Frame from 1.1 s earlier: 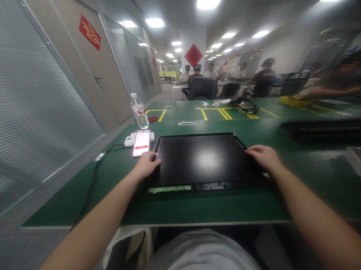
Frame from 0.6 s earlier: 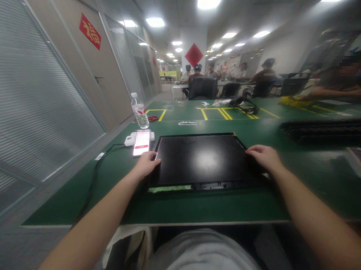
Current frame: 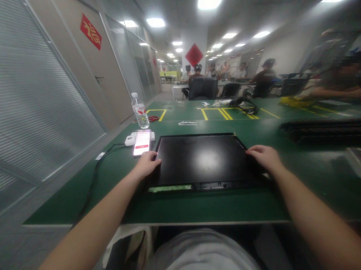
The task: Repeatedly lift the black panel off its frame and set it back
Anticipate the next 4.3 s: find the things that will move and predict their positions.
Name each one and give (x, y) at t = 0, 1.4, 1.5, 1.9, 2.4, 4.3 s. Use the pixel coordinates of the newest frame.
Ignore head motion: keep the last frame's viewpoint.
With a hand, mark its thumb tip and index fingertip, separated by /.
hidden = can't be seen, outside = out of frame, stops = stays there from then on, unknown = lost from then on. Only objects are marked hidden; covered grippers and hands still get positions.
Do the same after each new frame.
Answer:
left hand: (161, 160)/(160, 156) (157, 159)/(156, 158) (157, 159)/(157, 158) (155, 152)/(156, 148) (158, 149)/(156, 144) unknown

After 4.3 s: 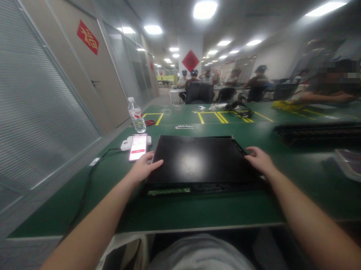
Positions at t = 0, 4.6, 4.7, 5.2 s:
black flat panel: (200, 159) (233, 136) (227, 136) (204, 152)
right hand: (246, 156)/(246, 150) (270, 138)/(272, 135) (267, 137)/(270, 132) (246, 150)/(243, 149)

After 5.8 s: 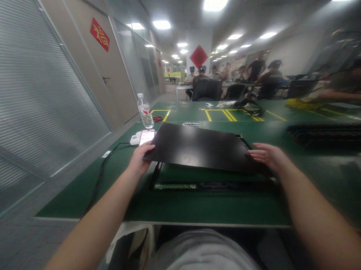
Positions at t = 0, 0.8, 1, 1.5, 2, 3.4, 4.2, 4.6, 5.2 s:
black flat panel: (200, 147) (200, 147) (200, 148) (203, 150) (204, 151) (206, 153) stops
left hand: (156, 147)/(158, 141) (157, 149)/(156, 143) (159, 149)/(158, 144) (162, 152)/(160, 146) (162, 151)/(161, 148) (166, 155)/(166, 151) stops

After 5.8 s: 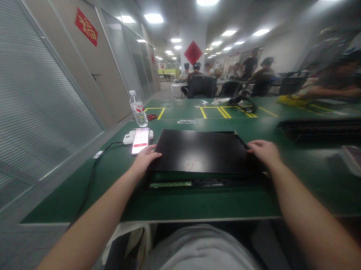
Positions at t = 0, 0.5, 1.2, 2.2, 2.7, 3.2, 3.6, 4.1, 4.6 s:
left hand: (163, 155)/(161, 147) (163, 154)/(161, 146) (158, 148)/(159, 143) (158, 152)/(159, 146) stops

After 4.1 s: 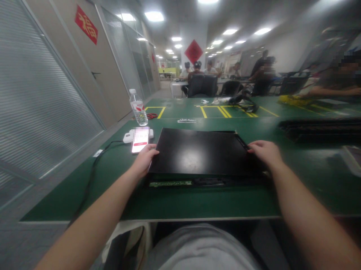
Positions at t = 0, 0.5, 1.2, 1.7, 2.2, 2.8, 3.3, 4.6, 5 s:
left hand: (160, 153)/(159, 147) (160, 152)/(160, 146) (161, 149)/(160, 144) (163, 153)/(161, 151) (164, 157)/(160, 156) (162, 156)/(160, 157) (162, 156)/(160, 156) (164, 180)/(174, 164) (164, 179)/(177, 166)
right hand: (251, 146)/(248, 147) (252, 146)/(248, 147) (252, 147)/(248, 147) (251, 146)/(248, 147) (251, 146)/(248, 147) (250, 146)/(248, 147) (250, 146)/(248, 147) (241, 150)/(237, 147) (241, 151)/(237, 149)

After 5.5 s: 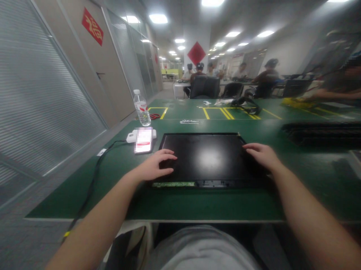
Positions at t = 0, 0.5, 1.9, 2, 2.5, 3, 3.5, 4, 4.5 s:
left hand: (172, 170)/(177, 161) (161, 158)/(159, 156) (164, 150)/(161, 144) (163, 149)/(160, 145) (161, 149)/(160, 145) (167, 150)/(164, 144) (164, 154)/(163, 146) (161, 157)/(165, 151) (165, 154)/(163, 150)
right hand: (247, 150)/(243, 149) (253, 152)/(253, 153) (251, 153)/(252, 152) (251, 153)/(252, 152) (251, 153)/(252, 152) (251, 154)/(252, 152) (252, 154)/(251, 152) stops

